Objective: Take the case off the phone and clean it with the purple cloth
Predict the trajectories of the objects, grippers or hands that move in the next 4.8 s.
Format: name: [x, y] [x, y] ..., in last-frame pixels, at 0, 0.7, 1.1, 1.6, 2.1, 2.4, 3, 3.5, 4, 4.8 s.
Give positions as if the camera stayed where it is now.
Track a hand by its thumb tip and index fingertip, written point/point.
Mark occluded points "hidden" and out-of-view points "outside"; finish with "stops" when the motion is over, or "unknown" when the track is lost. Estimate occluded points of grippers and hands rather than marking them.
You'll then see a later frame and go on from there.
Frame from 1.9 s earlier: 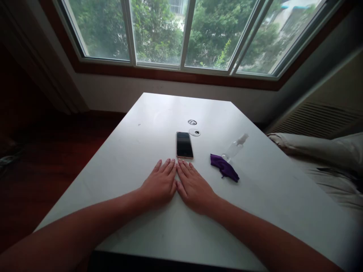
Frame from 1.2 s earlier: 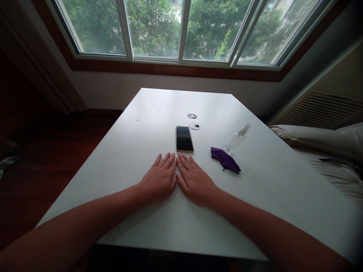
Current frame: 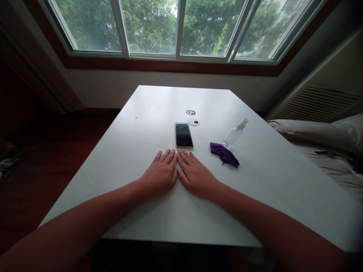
black smartphone: [184, 134] [184, 134] [183, 135] [165, 150] [175, 162] [174, 164] [173, 165] [173, 164] [174, 164] [176, 172]
beige phone case: [184, 136] [184, 136] [182, 136] [165, 151] [175, 163] [175, 166] [174, 166] [174, 166] [174, 166] [176, 173]
left hand: [178, 170]/[179, 154] [170, 156]/[172, 155] [165, 150]/[166, 147] [164, 145]/[169, 145] [172, 148]/[176, 155] [172, 148]/[175, 159] [171, 147]/[175, 158] [172, 146]/[177, 157] [173, 148]/[177, 157] [176, 154]/[176, 167]
right hand: [178, 171]/[176, 155] [178, 157]/[188, 144] [176, 145]/[188, 135] [160, 168]/[173, 145] [195, 133]/[192, 153] [192, 134]/[194, 155] [192, 134]/[194, 155] [192, 132]/[195, 153] [193, 134]/[195, 154] [187, 136]/[195, 155]

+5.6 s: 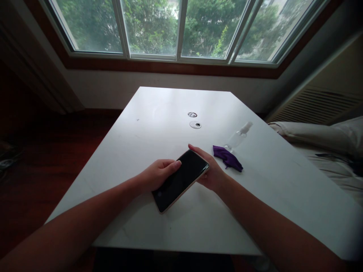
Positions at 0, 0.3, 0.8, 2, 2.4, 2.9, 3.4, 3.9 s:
black smartphone: [180, 179] [172, 161] [178, 157] [185, 161] [189, 160] [188, 159] [189, 160] [208, 159]
beige phone case: [181, 181] [172, 163] [177, 159] [179, 161] [176, 159] stops
left hand: [182, 162]/[182, 175] [169, 147]/[174, 156] [168, 148]/[176, 161] [170, 153]/[179, 165] [170, 154]/[178, 167] [173, 155]/[173, 167] [174, 155]/[171, 167] [158, 140]/[160, 149]
right hand: [188, 146]/[199, 163] [195, 140]/[183, 154] [172, 170]/[177, 144] [173, 170]/[176, 148] [176, 163]/[175, 152] [176, 165]/[179, 144] [177, 169]/[186, 141] [191, 173]/[212, 140]

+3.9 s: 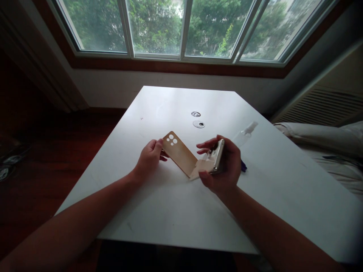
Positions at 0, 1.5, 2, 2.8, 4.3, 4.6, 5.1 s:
black smartphone: [214, 157] [208, 157] [204, 158] [200, 158] [203, 158] stops
beige phone case: [181, 155] [152, 155] [162, 156] stops
purple cloth: [243, 166] [243, 166] [243, 166] [243, 166] [243, 166] [243, 166] [220, 153]
left hand: [163, 139]/[164, 148] [152, 136]/[149, 132] [158, 143]/[155, 133] [176, 163]/[171, 147] [169, 157]/[172, 148] [170, 158]/[173, 149] [174, 159]/[174, 152]
right hand: [197, 171]/[219, 139] [208, 142]/[208, 139] [203, 148]/[202, 142] [197, 153]/[192, 141] [173, 198]/[175, 197] [171, 217]/[159, 217] [219, 149]/[216, 148]

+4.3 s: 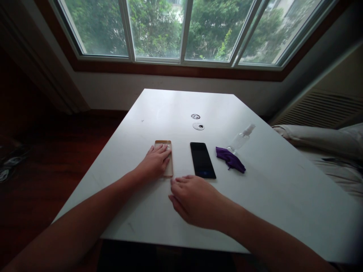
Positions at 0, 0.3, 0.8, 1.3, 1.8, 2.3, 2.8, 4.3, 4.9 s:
beige phone case: [164, 159] [164, 159] [164, 159] [164, 159] [164, 159] [164, 159] [164, 159] [164, 159] [170, 163]
purple cloth: [230, 159] [230, 159] [218, 154] [217, 150] [220, 139] [200, 155] [185, 161] [199, 152] [205, 144]
left hand: [169, 158]/[172, 149] [170, 159]/[173, 150] [174, 160]/[174, 154] [174, 159]/[175, 154] [174, 159]/[176, 154] [181, 160]/[180, 152] [180, 156]/[178, 157] [160, 152]/[158, 145] [165, 152]/[166, 145]
right hand: [173, 197]/[175, 197] [171, 215]/[160, 215] [217, 150]/[215, 149] [218, 149]/[214, 148] [232, 134]/[230, 132] [209, 142]/[207, 141] [181, 160]/[182, 153] [199, 143]/[207, 134] [209, 140]/[220, 128]

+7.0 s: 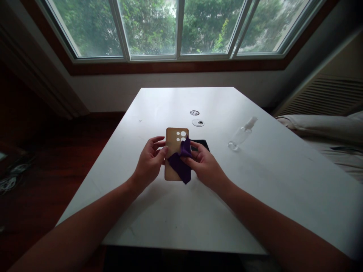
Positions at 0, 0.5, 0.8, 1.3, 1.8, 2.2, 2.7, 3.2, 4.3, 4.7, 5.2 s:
beige phone case: [177, 153] [180, 158] [182, 165] [189, 153] [183, 153] [181, 154] [180, 152] [181, 159] [170, 151] [172, 155] [184, 170]
purple cloth: [182, 161] [185, 158] [190, 154] [200, 145] [200, 146] [198, 149] [198, 147] [199, 148] [191, 158] [191, 162] [188, 164]
left hand: [169, 147]/[165, 140] [174, 151]/[170, 139] [177, 156]/[176, 143] [182, 162]/[180, 160] [172, 149]/[174, 148] [169, 145]/[173, 147] [165, 144]/[170, 146] [170, 147]/[173, 150] [172, 151]/[172, 163] [174, 156]/[170, 167] [184, 168]/[176, 179]
right hand: [182, 156]/[185, 143] [185, 154]/[185, 145] [190, 148]/[191, 141] [202, 139]/[205, 136] [205, 138]/[206, 133] [204, 138]/[210, 132] [197, 142]/[196, 138] [199, 141]/[199, 135] [188, 151]/[187, 146] [186, 155]/[185, 148] [185, 156]/[182, 149]

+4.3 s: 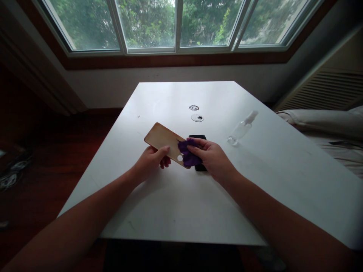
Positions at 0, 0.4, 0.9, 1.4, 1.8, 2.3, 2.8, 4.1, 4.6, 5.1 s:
beige phone case: [168, 145] [170, 150] [183, 165] [177, 157] [181, 149] [182, 149] [186, 151] [184, 143] [189, 136] [190, 136]
purple cloth: [190, 153] [189, 157] [187, 158] [182, 157] [186, 149] [188, 148] [197, 139] [187, 151] [193, 145] [194, 144]
left hand: [171, 146]/[171, 158] [172, 150]/[169, 162] [182, 162]/[175, 173] [173, 145]/[172, 154] [181, 154]/[178, 163] [181, 157]/[177, 163] [181, 159]/[178, 164] [174, 151]/[170, 157] [180, 157]/[174, 165] [180, 157]/[174, 165]
right hand: [187, 145]/[186, 140] [184, 149]/[183, 143] [184, 151]/[180, 143] [179, 160]/[176, 149] [183, 151]/[183, 143] [185, 149]/[186, 140] [195, 138]/[198, 132] [181, 154]/[182, 145] [189, 145]/[190, 139] [191, 144]/[193, 138]

